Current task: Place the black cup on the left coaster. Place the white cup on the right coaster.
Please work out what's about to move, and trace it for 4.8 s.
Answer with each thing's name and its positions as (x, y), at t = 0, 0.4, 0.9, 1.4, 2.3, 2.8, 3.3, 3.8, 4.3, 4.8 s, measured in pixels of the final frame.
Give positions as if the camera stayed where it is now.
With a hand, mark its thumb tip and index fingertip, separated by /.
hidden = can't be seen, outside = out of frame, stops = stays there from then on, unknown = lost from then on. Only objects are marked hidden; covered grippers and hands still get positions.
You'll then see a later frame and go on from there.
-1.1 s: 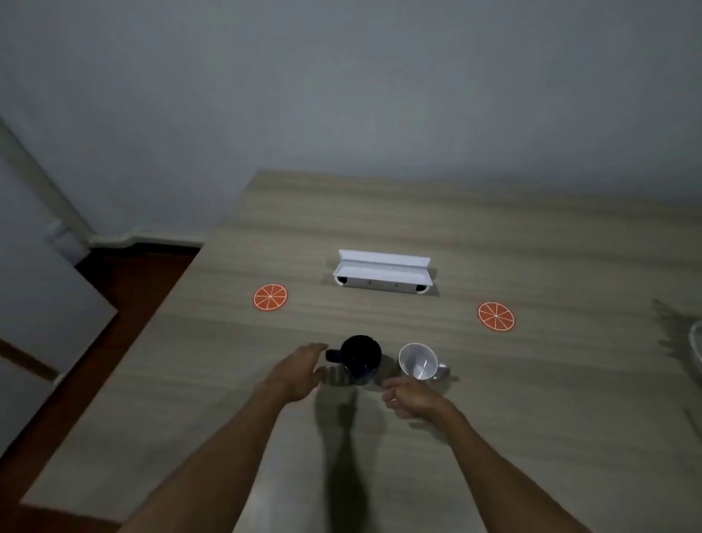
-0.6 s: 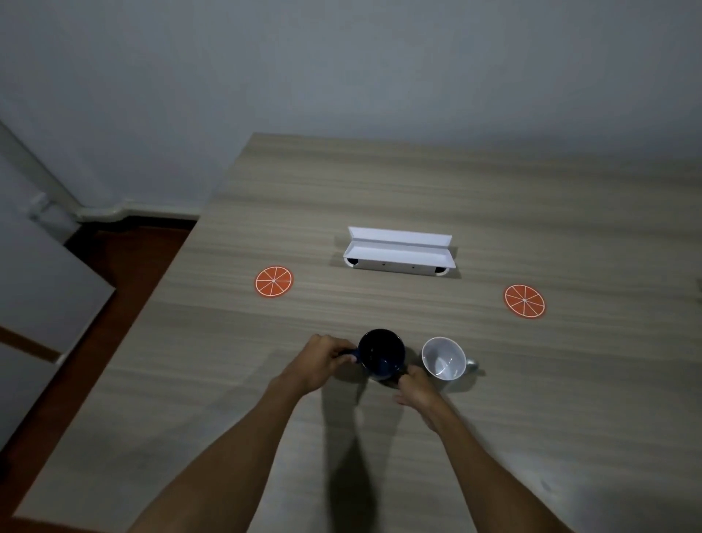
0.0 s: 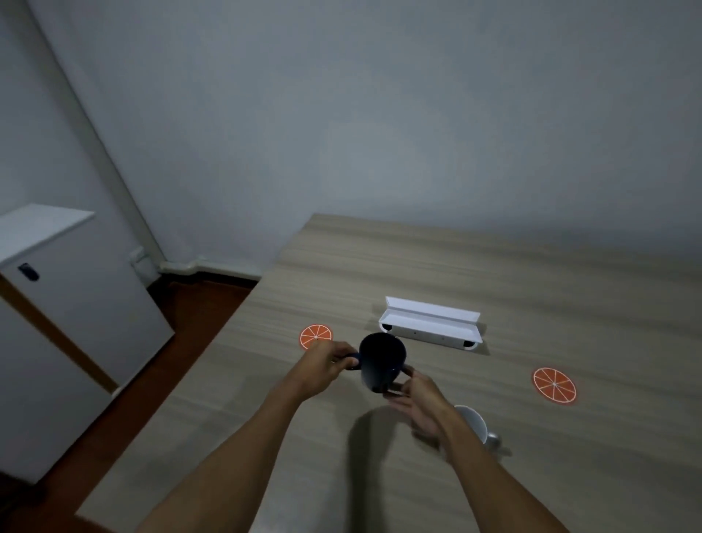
black mug: (382, 362) (339, 314) (313, 309) (313, 319) stops
white mug: (469, 428) (469, 428) (469, 428) (469, 428) (469, 428) (461, 432) (460, 423) (519, 363) (567, 366) (561, 374)
left hand: (351, 359)/(357, 355) (310, 316)/(315, 311) (291, 309)/(296, 307) (291, 317)/(297, 315) (413, 333)/(405, 317) (438, 414)/(439, 431) (444, 415)/(452, 425) (487, 360)/(499, 368) (541, 359)/(552, 364) (549, 359)/(554, 367)
right hand: (406, 389)/(398, 368) (361, 339)/(356, 319) (322, 320)/(316, 313) (321, 326)/(316, 319) (462, 330)/(459, 311) (497, 444)/(483, 439) (495, 425)/(488, 421) (558, 365)/(552, 362) (604, 366)/(598, 358) (597, 373)/(588, 364)

